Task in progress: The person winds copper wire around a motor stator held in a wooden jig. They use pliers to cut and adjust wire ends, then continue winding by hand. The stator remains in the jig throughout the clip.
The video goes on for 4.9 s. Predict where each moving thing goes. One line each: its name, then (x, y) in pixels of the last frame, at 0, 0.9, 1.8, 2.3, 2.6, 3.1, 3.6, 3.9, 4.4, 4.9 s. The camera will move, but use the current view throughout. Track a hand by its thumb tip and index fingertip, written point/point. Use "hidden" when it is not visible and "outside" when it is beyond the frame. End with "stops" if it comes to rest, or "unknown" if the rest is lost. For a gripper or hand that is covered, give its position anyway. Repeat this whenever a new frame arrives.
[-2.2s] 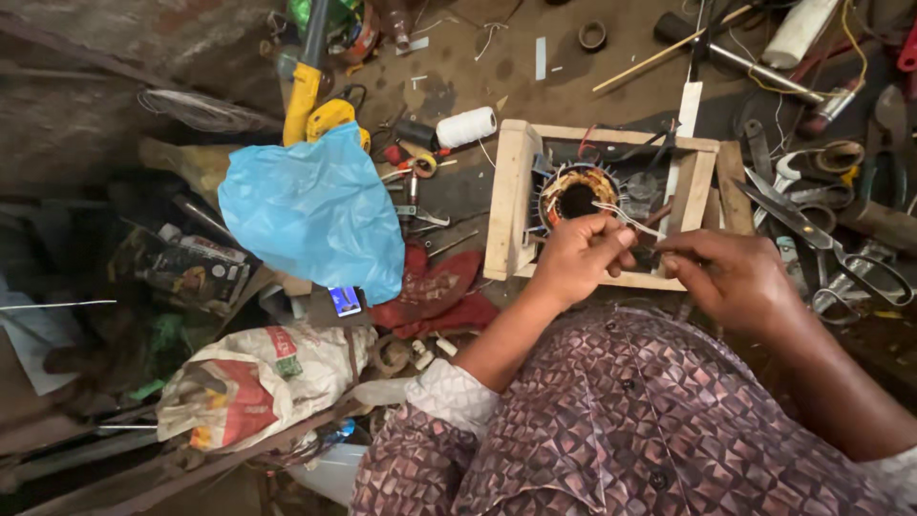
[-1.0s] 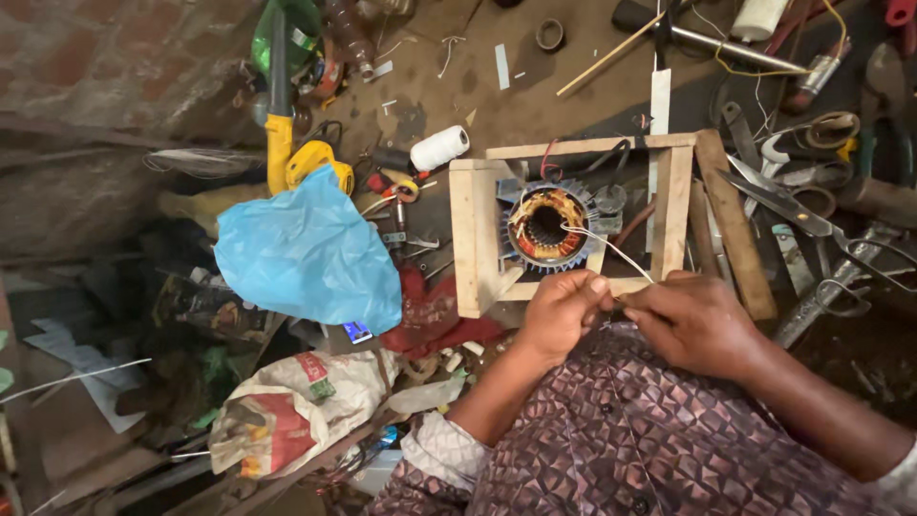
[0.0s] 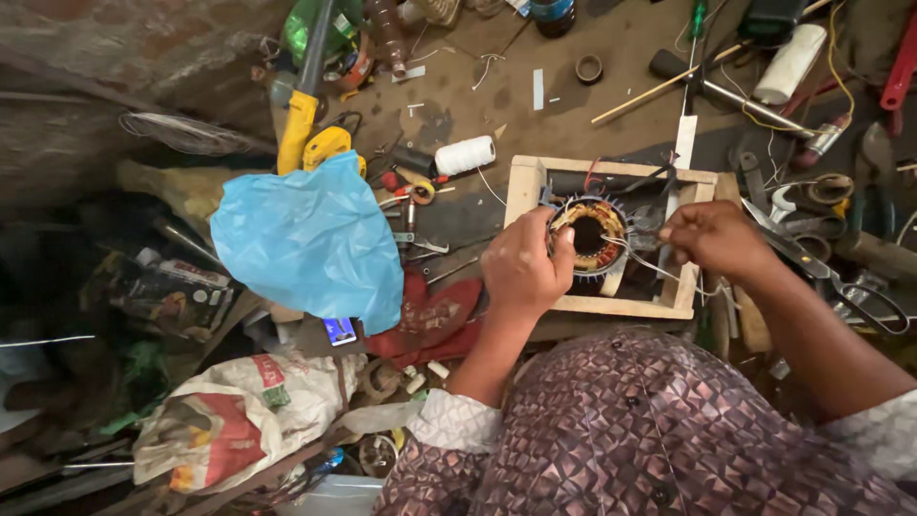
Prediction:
white lacing string: (648, 264) (649, 273) (654, 273) (647, 262) (644, 267) (582, 259) (642, 195) (644, 231) (634, 226) (630, 219)
left hand: (569, 230)/(553, 212) (571, 236)/(558, 218) (629, 217)/(632, 207) (640, 180)/(632, 180) (615, 190)/(607, 183) (585, 197)/(577, 199) (587, 196)/(579, 204) (585, 204)/(588, 184) (600, 200)/(597, 191) (598, 199)/(590, 200)
right hand: (665, 235)/(672, 246) (663, 237)/(662, 243) (663, 226)/(664, 235) (681, 244)/(676, 247) (690, 252)/(680, 250) (657, 155)/(657, 155) (806, 14)/(796, 22) (773, 123)/(779, 123) (633, 200)/(641, 189) (645, 218)/(661, 216)

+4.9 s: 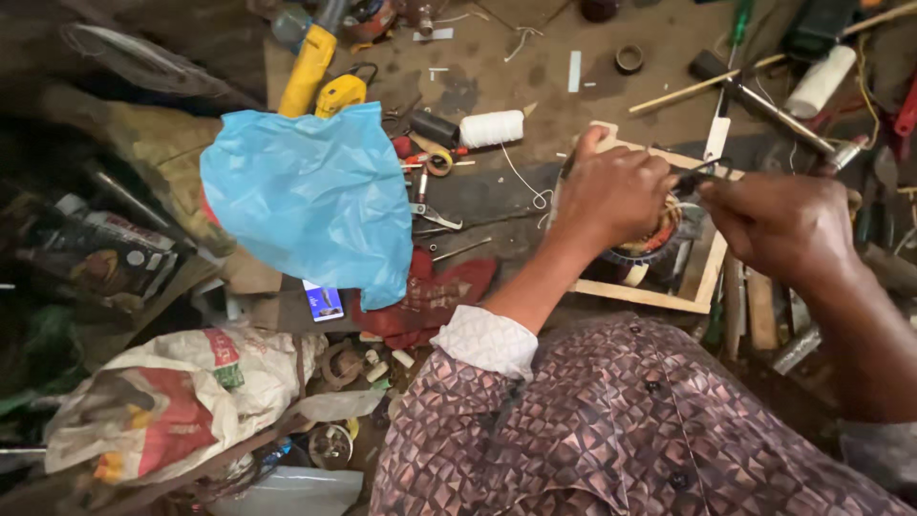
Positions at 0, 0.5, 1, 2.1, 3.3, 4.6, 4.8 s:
white lacing string: (688, 205) (694, 206) (707, 211) (686, 220) (690, 220) (701, 226) (699, 223)
left hand: (669, 178)/(654, 181) (666, 185)/(657, 180) (683, 199)/(652, 186) (669, 188)/(649, 181) (677, 195)/(673, 187) (679, 204)/(668, 204) (679, 205)/(664, 202)
right hand: (706, 205)/(720, 205) (714, 188)/(727, 185) (751, 222)/(751, 224) (687, 257)/(687, 265) (708, 244)/(719, 243) (723, 236)/(727, 231) (726, 254)/(726, 246)

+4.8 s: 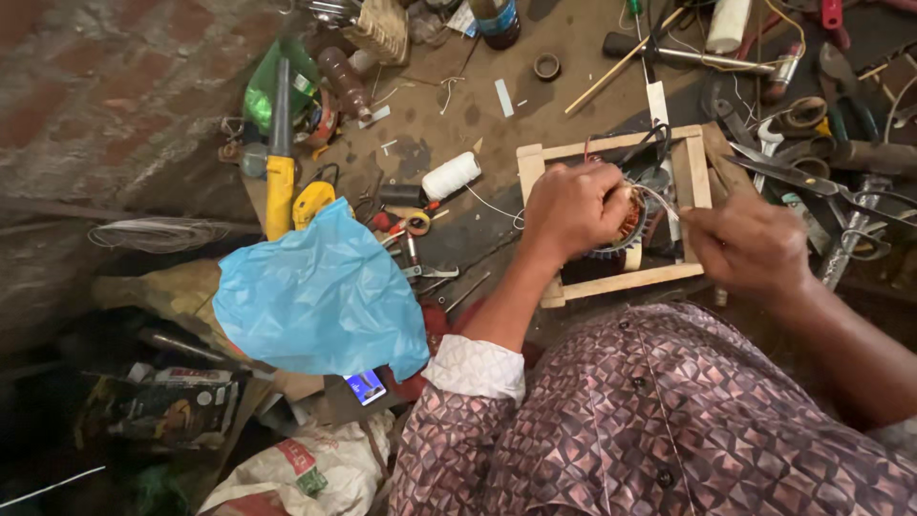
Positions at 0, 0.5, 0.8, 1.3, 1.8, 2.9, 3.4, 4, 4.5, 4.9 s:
white lacing string: (656, 196) (658, 205) (657, 202) (655, 200) (658, 202) hidden (611, 196) (648, 197) (631, 191) (627, 194)
left hand: (626, 190)/(614, 191) (629, 178)/(614, 188) (628, 179)/(614, 186) (632, 182)/(616, 190) (635, 183)/(616, 192) (633, 184)/(618, 182) (617, 225)/(603, 224) (603, 222)/(591, 217) (598, 202)/(597, 208) (611, 198)/(603, 203)
right hand: (695, 215)/(690, 208) (692, 232)/(693, 233) (678, 229)/(682, 237) (668, 231)/(679, 247) (666, 223)/(673, 229) (652, 205)/(663, 196) (651, 206)/(657, 195) (686, 201)/(680, 187) (661, 206)/(658, 188) (651, 205)/(651, 194)

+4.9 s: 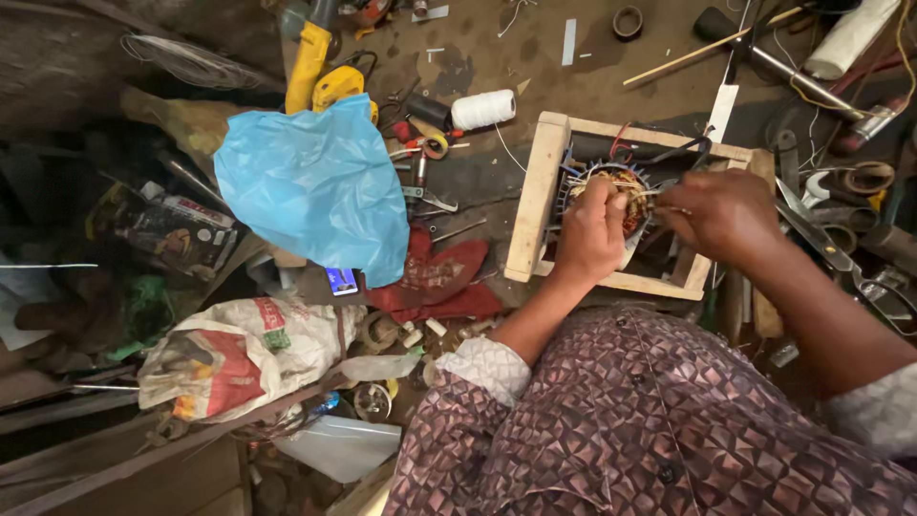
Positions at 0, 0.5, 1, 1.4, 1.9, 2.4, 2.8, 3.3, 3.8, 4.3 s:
white lacing string: (642, 195) (642, 194) (647, 194) (645, 199) (644, 196) (642, 190) (641, 187) (652, 200) (675, 204) (675, 204)
left hand: (621, 195)/(612, 197) (621, 208)/(617, 197) (616, 211)/(610, 213) (612, 206)/(606, 210) (604, 211)/(599, 213) (612, 206)/(606, 215) (614, 205)/(609, 206) (624, 202)/(617, 207) (612, 221)/(604, 225) (597, 226)/(591, 222)
right hand: (659, 216)/(665, 205) (660, 208)/(667, 191) (662, 219)/(669, 202) (662, 223)/(671, 207) (657, 228)/(676, 213) (659, 218)/(677, 216) (653, 197)/(669, 190) (654, 211)/(659, 189) (618, 291)/(623, 233) (576, 290)/(610, 227)

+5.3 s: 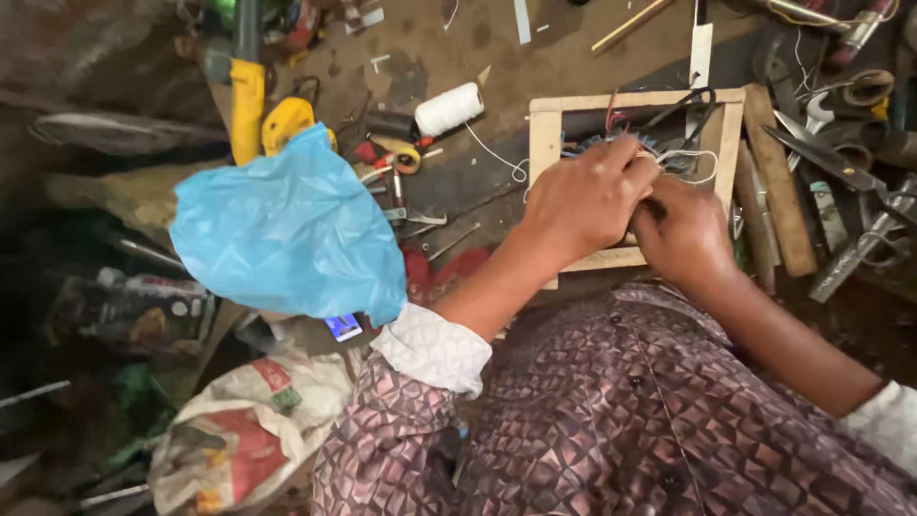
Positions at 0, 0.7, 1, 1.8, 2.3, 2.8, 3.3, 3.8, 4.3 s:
white lacing string: (685, 165) (687, 163) (688, 161) (650, 157) (646, 164) (619, 152) (662, 142) (656, 146) (643, 173)
left hand: (644, 189)/(636, 180) (647, 219)/(637, 213) (645, 213)/(650, 201) (652, 201)/(637, 193) (629, 220)/(607, 212) (622, 225)/(599, 221) (623, 226)/(601, 223) (557, 199)/(541, 201) (615, 168)/(589, 171)
right hand: (634, 208)/(637, 200) (615, 243)/(619, 232) (592, 249)/(597, 228) (654, 244)/(661, 214) (680, 195)/(685, 171) (630, 163)/(657, 153) (683, 138)/(690, 127) (670, 136)/(663, 115) (664, 177)/(644, 130)

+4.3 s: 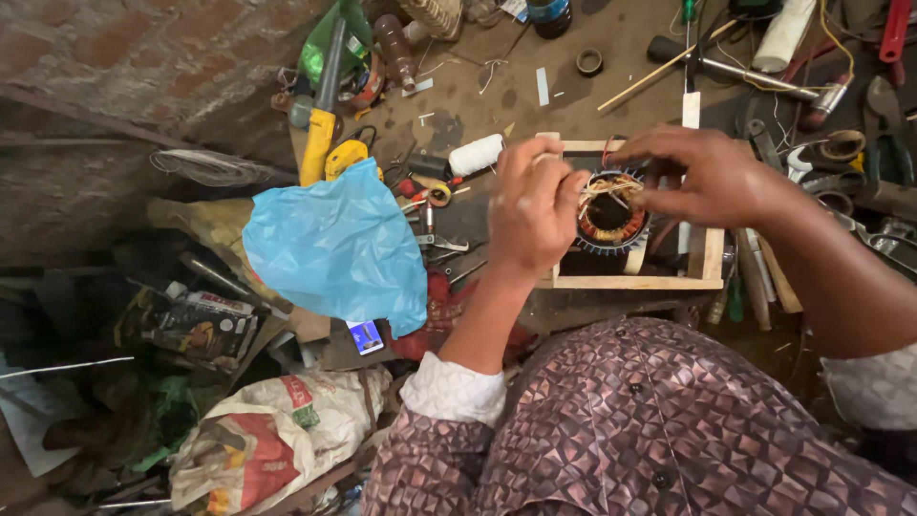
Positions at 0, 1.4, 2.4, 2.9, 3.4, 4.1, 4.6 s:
white lacing string: (616, 186) (622, 181) (621, 179) (605, 188) (632, 172) (618, 178) (621, 183)
left hand: (583, 172)/(565, 175) (630, 208)/(623, 200) (634, 200)/(625, 187) (622, 208)/(617, 209) (624, 196)/(616, 185) (618, 221)/(597, 215) (612, 218)/(598, 219)
right hand: (642, 198)/(625, 160) (661, 198)/(655, 183) (652, 190)/(646, 176) (623, 195)/(623, 181) (657, 179)/(658, 167) (651, 189)/(651, 176) (651, 187)/(647, 174)

